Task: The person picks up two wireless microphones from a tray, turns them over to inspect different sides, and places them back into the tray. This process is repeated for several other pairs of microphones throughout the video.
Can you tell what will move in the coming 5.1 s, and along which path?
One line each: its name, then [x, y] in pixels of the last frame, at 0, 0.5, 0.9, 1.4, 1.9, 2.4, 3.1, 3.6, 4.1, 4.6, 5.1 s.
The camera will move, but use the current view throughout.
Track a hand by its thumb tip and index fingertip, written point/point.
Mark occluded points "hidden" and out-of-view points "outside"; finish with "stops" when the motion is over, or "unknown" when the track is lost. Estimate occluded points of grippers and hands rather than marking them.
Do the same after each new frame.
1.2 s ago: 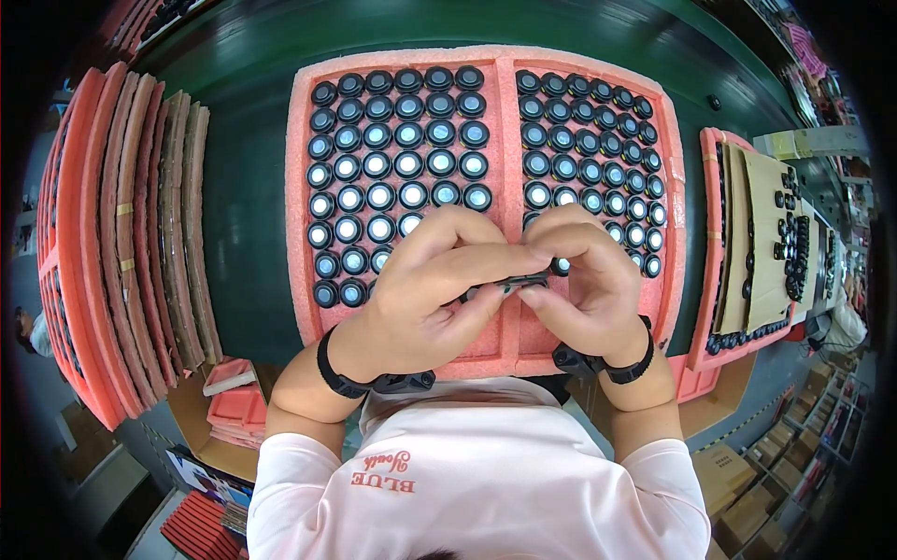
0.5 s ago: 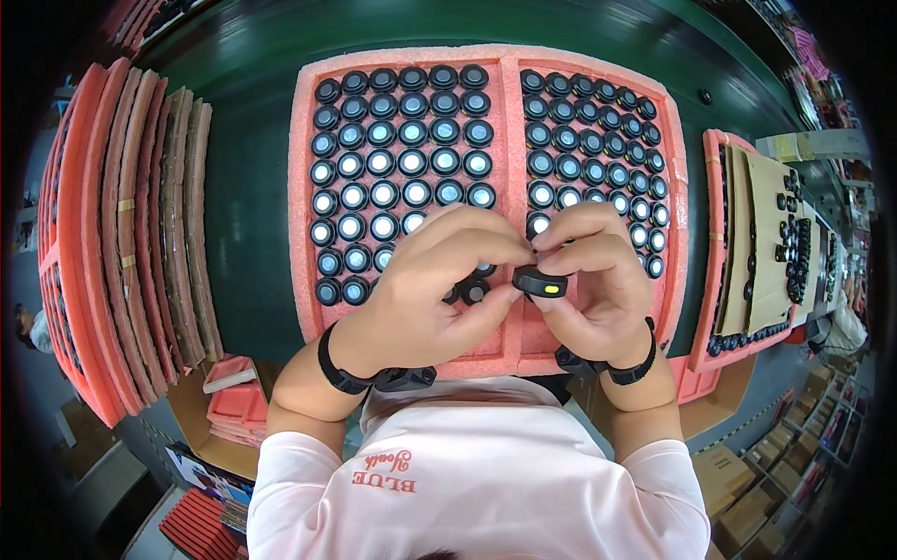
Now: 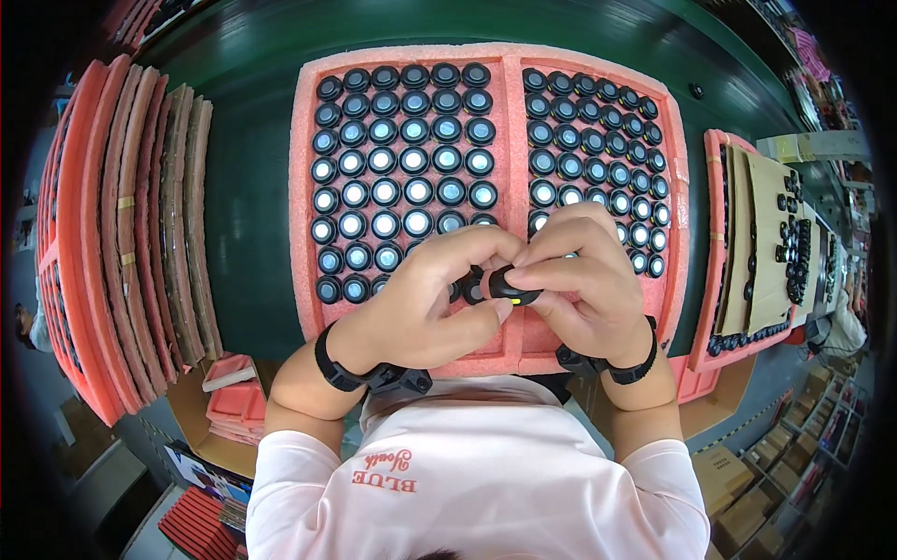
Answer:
round black wireless microphone: [514, 286] [513, 287] [576, 289] [561, 302] [562, 286] stops
round black wireless microphone: [695, 91] [695, 91] [695, 91] [695, 91] [695, 91] [646, 50] [473, 322] [547, 271] [549, 253] stops
left hand: [501, 310]/[528, 267] [501, 307]/[524, 271] [512, 315]/[534, 298] [510, 330]/[523, 317] [509, 329]/[520, 316] [513, 325]/[523, 314] [486, 266]/[500, 263] [489, 265]/[495, 236] [519, 293]/[529, 236] [513, 291]/[537, 232] [508, 288]/[517, 253]
right hand: [515, 291]/[516, 278] [519, 291]/[516, 277] [584, 304]/[584, 280] [580, 323]/[574, 309] [632, 241]/[633, 222] [644, 58]/[644, 47] [541, 298]/[536, 230] [521, 283]/[527, 246] [521, 271]/[533, 229] [538, 269]/[550, 219] [529, 290]/[543, 250]

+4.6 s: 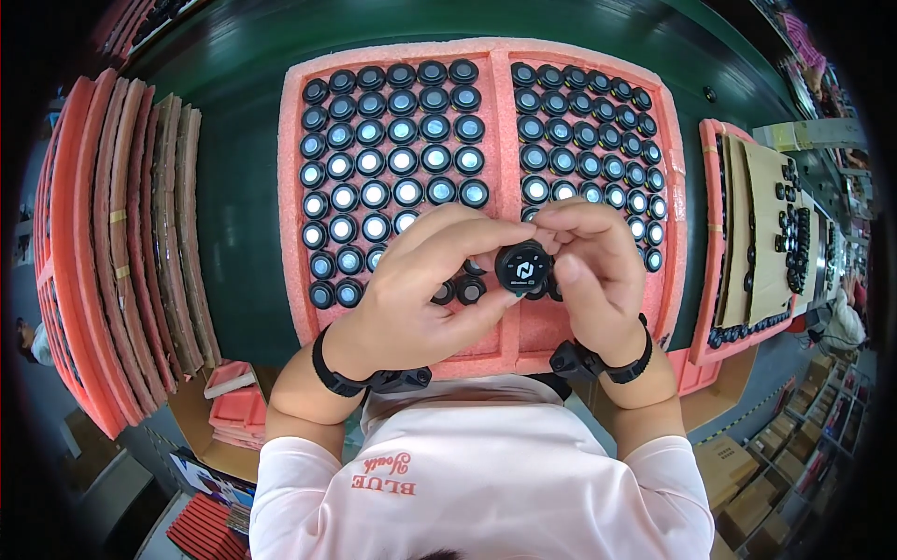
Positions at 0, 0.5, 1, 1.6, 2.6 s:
round black wireless microphone: [523, 269] [526, 272] [514, 274] [516, 276] [504, 275]
left hand: [507, 292]/[529, 232] [502, 290]/[508, 254] [503, 289]/[512, 256] [510, 295]/[514, 254] [512, 280]/[509, 232]
right hand: [531, 269]/[542, 218] [523, 291]/[535, 250] [525, 290]/[532, 260] [516, 286]/[528, 256] [501, 281]/[512, 255]

